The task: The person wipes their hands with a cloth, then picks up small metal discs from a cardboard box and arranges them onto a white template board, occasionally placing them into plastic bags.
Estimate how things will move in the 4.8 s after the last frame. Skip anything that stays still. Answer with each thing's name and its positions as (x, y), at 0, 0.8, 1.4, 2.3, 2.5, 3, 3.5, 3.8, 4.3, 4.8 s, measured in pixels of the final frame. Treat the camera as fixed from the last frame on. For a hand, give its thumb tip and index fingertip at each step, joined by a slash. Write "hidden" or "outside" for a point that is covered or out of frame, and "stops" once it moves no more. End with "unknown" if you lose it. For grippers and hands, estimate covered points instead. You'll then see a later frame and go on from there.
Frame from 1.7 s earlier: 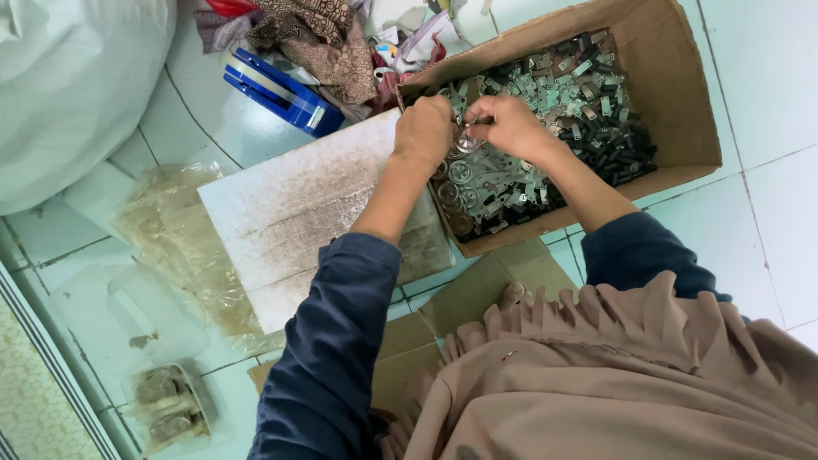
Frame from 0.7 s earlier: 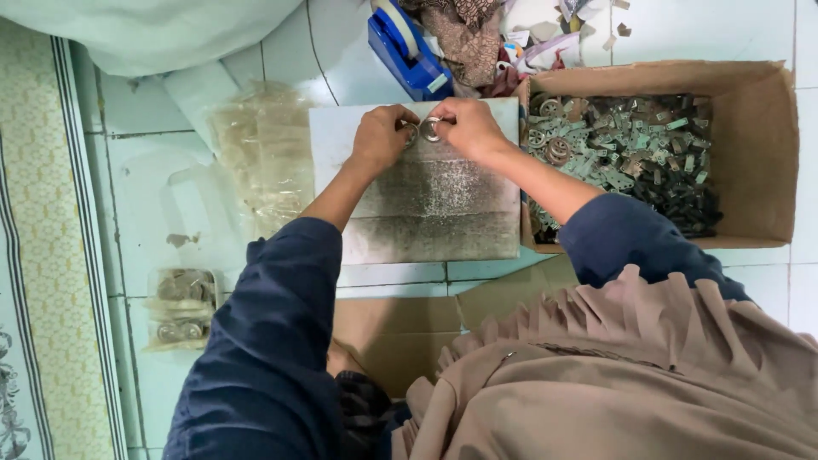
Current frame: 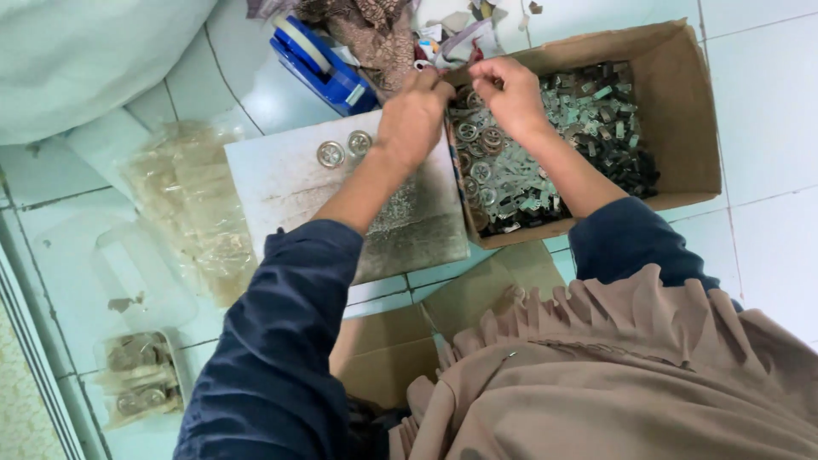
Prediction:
round spoked metal disc: hidden (515, 131) (517, 121) (364, 169) (362, 161) stops
round spoked metal disc: hidden hidden hidden hidden hidden hidden hidden hidden (360, 181) (342, 195)
round spoked metal disc: hidden hidden hidden hidden hidden hidden (497, 133) (501, 128) (389, 172) (368, 186)
left hand: (426, 109)/(447, 97) (496, 149)/(500, 128) (498, 130)/(504, 130) (329, 169)/(332, 156) (335, 155)/(338, 148) (483, 130)/(490, 127) (474, 136)/(475, 139) (480, 132)/(483, 133) (354, 174)/(360, 170) (333, 194)/(338, 178)
right hand: (475, 87)/(468, 79) (505, 144)/(510, 124) (520, 114)/(520, 108) (370, 165)/(367, 149) (379, 147)/(376, 131) (503, 117)/(495, 108) (487, 147)/(494, 120) (498, 133)/(500, 123) (399, 173)/(393, 156) (374, 184)/(370, 172)

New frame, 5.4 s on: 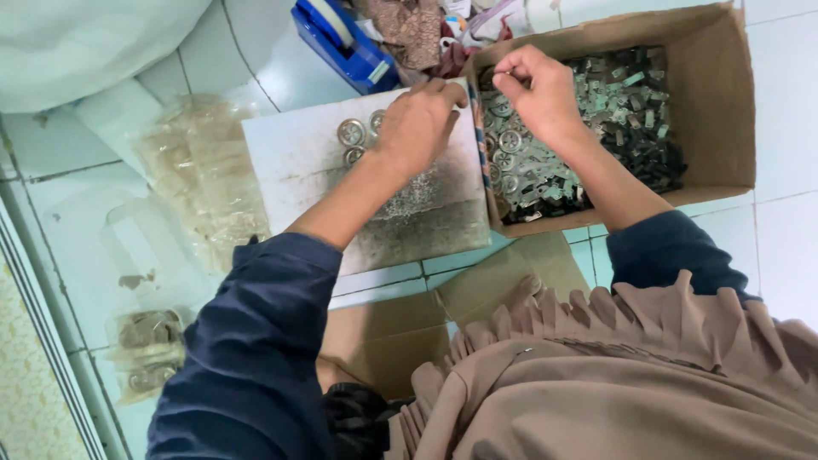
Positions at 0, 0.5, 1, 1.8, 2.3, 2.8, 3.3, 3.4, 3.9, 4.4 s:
left hand: (450, 114)/(460, 103) (505, 135)/(505, 134) (514, 127)/(520, 121) (364, 209)/(364, 197) (382, 174)/(379, 159) (503, 124)/(509, 129) (486, 143)/(492, 153) (488, 144)/(496, 152) (478, 129)/(493, 131) (502, 136)/(499, 132)
right hand: (497, 80)/(499, 78) (533, 112)/(533, 87) (521, 112)/(527, 100) (392, 207)/(388, 194) (411, 161)/(408, 147) (525, 119)/(531, 108) (521, 134)/(524, 119) (524, 130)/(530, 121) (529, 86)/(531, 81) (514, 87)/(519, 82)

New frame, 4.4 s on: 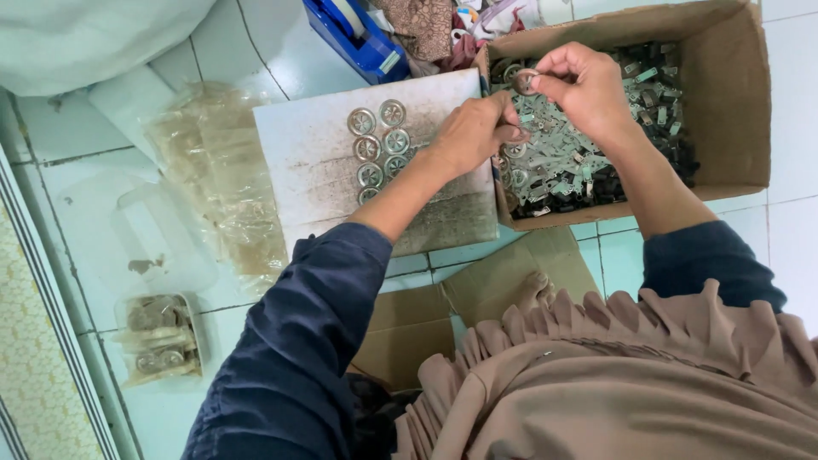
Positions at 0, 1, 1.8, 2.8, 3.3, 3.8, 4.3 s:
round spoked metal disc: (515, 138) (534, 135) (379, 230) (389, 220) (389, 220) (389, 220) hidden
round spoked metal disc: (527, 82) (543, 88) (421, 218) (410, 211) (410, 211) (410, 211) hidden
left hand: (516, 131)/(513, 127) (530, 128)/(526, 128) (373, 227)/(372, 225) (376, 208)/(367, 206) (361, 204)/(354, 204) (212, 247)/(209, 245) (233, 237)/(231, 233)
right hand: (529, 82)/(535, 76) (551, 89)/(555, 86) (434, 216)/(427, 206) (419, 210)/(413, 202) (413, 197)/(406, 187) (245, 189)/(239, 183) (252, 185)/(263, 197)

